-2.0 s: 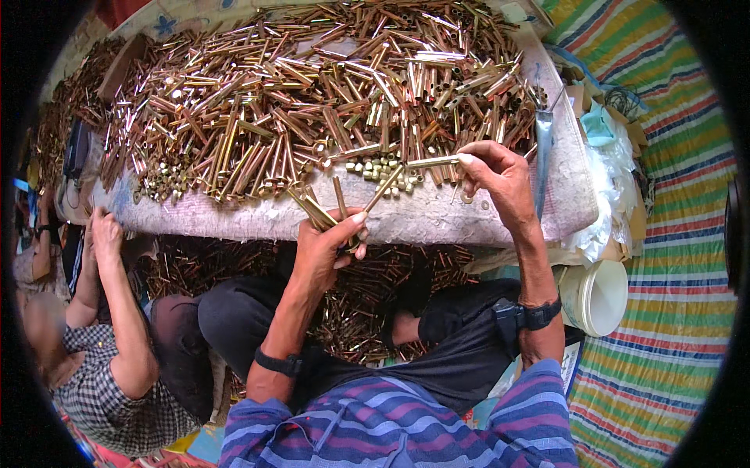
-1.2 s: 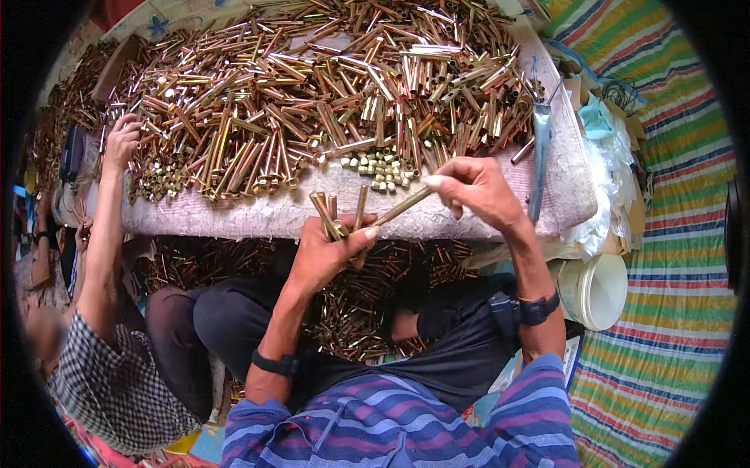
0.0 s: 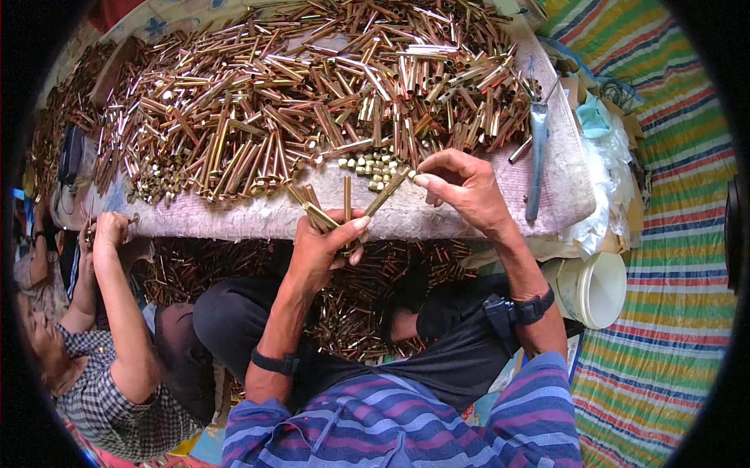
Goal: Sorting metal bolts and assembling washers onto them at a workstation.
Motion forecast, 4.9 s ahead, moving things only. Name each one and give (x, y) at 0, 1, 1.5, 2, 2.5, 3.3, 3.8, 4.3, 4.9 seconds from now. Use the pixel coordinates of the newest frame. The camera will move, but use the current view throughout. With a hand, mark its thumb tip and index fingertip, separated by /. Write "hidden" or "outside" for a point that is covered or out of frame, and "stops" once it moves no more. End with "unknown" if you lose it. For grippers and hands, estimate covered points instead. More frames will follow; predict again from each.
bunch of metal bolts: (319, 213) (325, 216) (328, 215) (324, 214) (322, 215) (311, 211) (351, 220) (334, 217) (320, 210)
metal anchor sleeve: (388, 192) (399, 213) (403, 220) (395, 216) (398, 219) (405, 243) hidden hidden hidden
long metal bolt: (347, 199) (358, 207) (363, 212) (358, 209) (357, 211) (346, 203) (390, 226) (394, 209) (381, 190)
small cone nut: (412, 175) (423, 197) (428, 207) (417, 204) (421, 208) hidden hidden hidden hidden
left hand: (363, 220)/(365, 216) (370, 234)/(372, 227) (373, 237)/(375, 235) (370, 235)/(371, 233) (370, 238)/(369, 237) (358, 224)/(360, 225) (395, 243)/(387, 261) (378, 234)/(383, 234) (362, 222)/(365, 218)
right hand: (423, 182)/(423, 174) (432, 193)/(430, 194) (427, 194)/(439, 213) (423, 195)/(432, 212) (420, 196)/(433, 214) (423, 214)/(449, 240) (398, 205)/(393, 210) (413, 178)/(409, 184) (419, 148)/(425, 150)

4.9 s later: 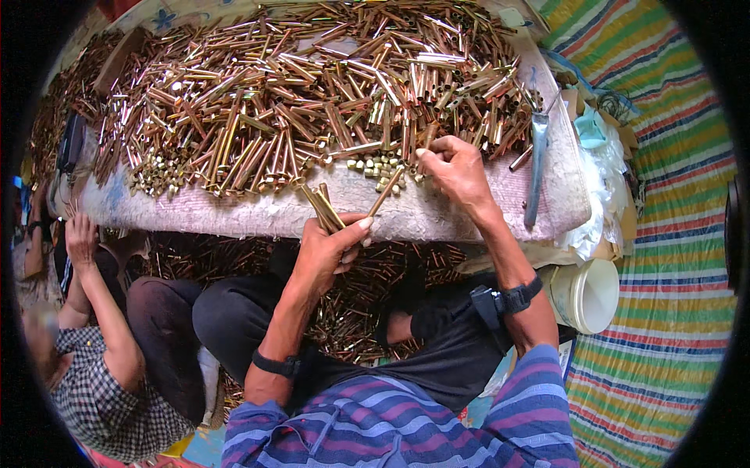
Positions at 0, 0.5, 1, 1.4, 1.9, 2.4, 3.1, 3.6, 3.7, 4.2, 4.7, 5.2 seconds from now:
metal anchor sleeve: hidden (434, 156) (399, 196) (387, 192) (387, 195) (391, 196) (397, 210) (395, 219) (395, 222) (392, 226) (396, 222) (391, 232)
small cone nut: hidden hidden hidden hidden (419, 180) (418, 176) (421, 190) (423, 201) (425, 204) (418, 211) (422, 204) hidden
left hand: (367, 223)/(368, 219) (370, 226)/(371, 221) (375, 228)/(376, 220) (369, 223)/(369, 218) (370, 224)/(370, 219) (372, 226)/(373, 220) (373, 235)/(375, 230) (370, 241)/(370, 235) (370, 242)/(369, 236) (368, 245)/(367, 239) (369, 245)/(368, 241) (367, 255)/(364, 248)
right hand: (423, 153)/(428, 155) (435, 156)/(428, 162) (391, 204)/(389, 208) (423, 188)/(418, 174) (425, 186)/(426, 179) (431, 184)/(423, 172) (428, 199)/(423, 184) (430, 212)/(424, 198) (430, 214)/(424, 201) (426, 212)/(424, 208) (428, 212)/(421, 201) (423, 217)/(424, 216)

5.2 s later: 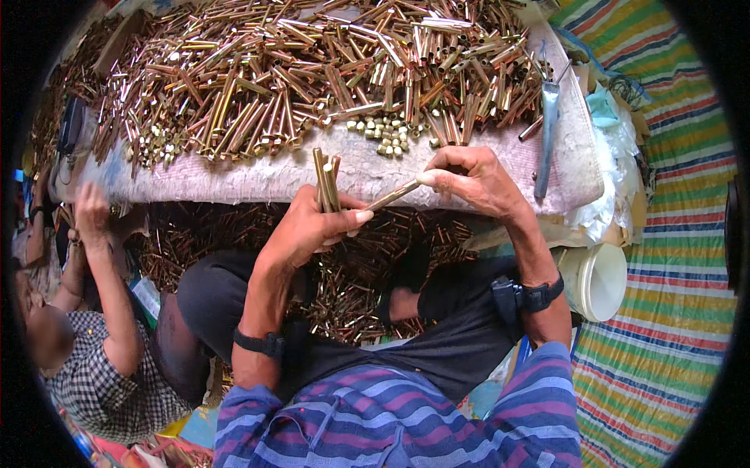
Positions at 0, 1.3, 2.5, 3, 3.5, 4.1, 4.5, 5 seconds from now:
bunch of metal bolts: (327, 183) (322, 183) (325, 179) (331, 183) (333, 186) (348, 185) (379, 188) (352, 185)
left hand: (367, 218)/(365, 213) (365, 220)/(365, 217) (368, 214)/(368, 211) (370, 219)/(370, 215) (370, 222)/(371, 220) (384, 217)/(378, 221) (407, 220)/(400, 224) (392, 211)/(389, 213)
right hand: (429, 180)/(429, 179) (430, 172)/(430, 187) (429, 174)/(433, 187) (427, 177)/(433, 196) (427, 179)/(445, 210) (403, 193)/(407, 200) (398, 175)/(405, 176) (426, 170)/(423, 178)

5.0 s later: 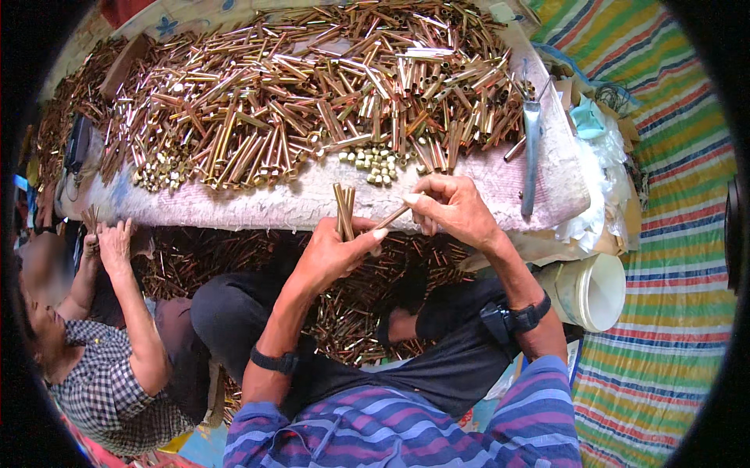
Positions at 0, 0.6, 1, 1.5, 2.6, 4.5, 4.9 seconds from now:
bunch of metal bolts: (345, 213) (334, 211) (334, 209) (342, 207) (329, 203) stops
metal anchor sleeve: hidden hidden (442, 156) (417, 174) (380, 194) (385, 211) (385, 213)
long metal bolt: (393, 216) (387, 207) (387, 202) (388, 207) hidden hidden hidden
small cone nut: hidden hidden hidden hidden (413, 174) (410, 193) (408, 195)
left hand: (383, 236)/(381, 238) (371, 229)/(371, 235) (370, 227)/(373, 231) (379, 224)/(382, 229) (367, 219)/(373, 223) (364, 237)/(361, 241) (364, 238)/(361, 245)
right hand: (412, 196)/(410, 204) (426, 161)/(438, 161) (441, 158)/(440, 165) (413, 176)/(413, 182) (418, 181)/(418, 175) (417, 203)/(408, 188) (416, 203)/(408, 192)

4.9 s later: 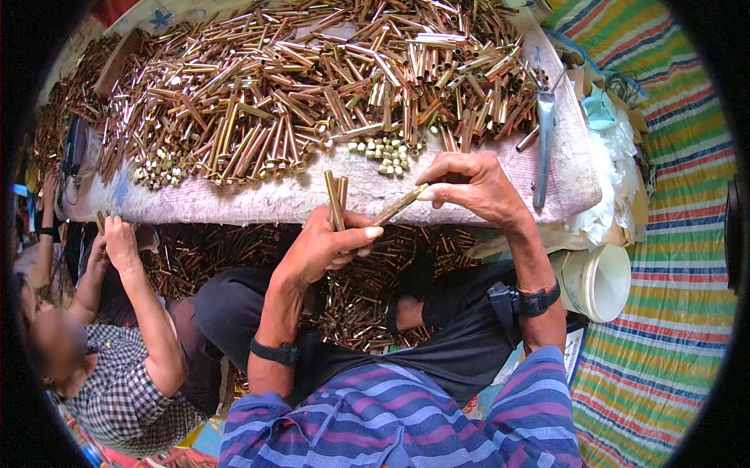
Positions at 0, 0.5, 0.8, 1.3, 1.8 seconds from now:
right hand: (430, 196)/(422, 185) (431, 194)/(422, 182) (426, 191)/(422, 183) (428, 188)/(421, 183) (419, 185)/(427, 196)

